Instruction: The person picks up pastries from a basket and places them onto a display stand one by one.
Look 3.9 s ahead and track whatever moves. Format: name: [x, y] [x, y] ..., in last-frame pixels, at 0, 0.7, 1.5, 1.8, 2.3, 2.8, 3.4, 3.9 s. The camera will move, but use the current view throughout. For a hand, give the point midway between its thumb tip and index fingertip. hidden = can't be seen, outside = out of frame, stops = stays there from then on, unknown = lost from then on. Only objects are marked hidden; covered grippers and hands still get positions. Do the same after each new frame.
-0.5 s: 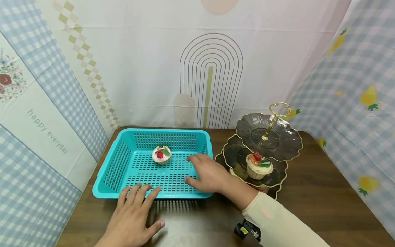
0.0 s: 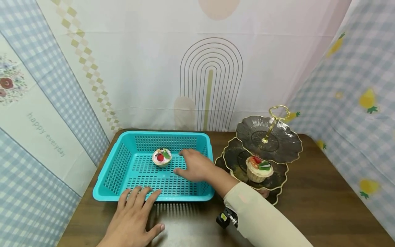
pink frosted strawberry tart: [162, 158] [162, 158] [162, 158] [162, 158] [162, 159] [163, 162] [164, 163] [168, 167]
right hand: [178, 161] [173, 157] [168, 155] [168, 154] [168, 158] [169, 160] [167, 162] [172, 164]

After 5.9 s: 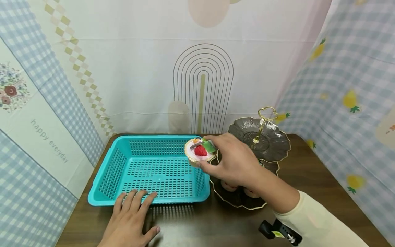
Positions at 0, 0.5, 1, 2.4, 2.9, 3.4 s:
pink frosted strawberry tart: [201, 152] [218, 143] [234, 136] [262, 141] stops
right hand: [203, 151] [222, 142] [237, 136] [264, 139] [271, 139] [290, 150]

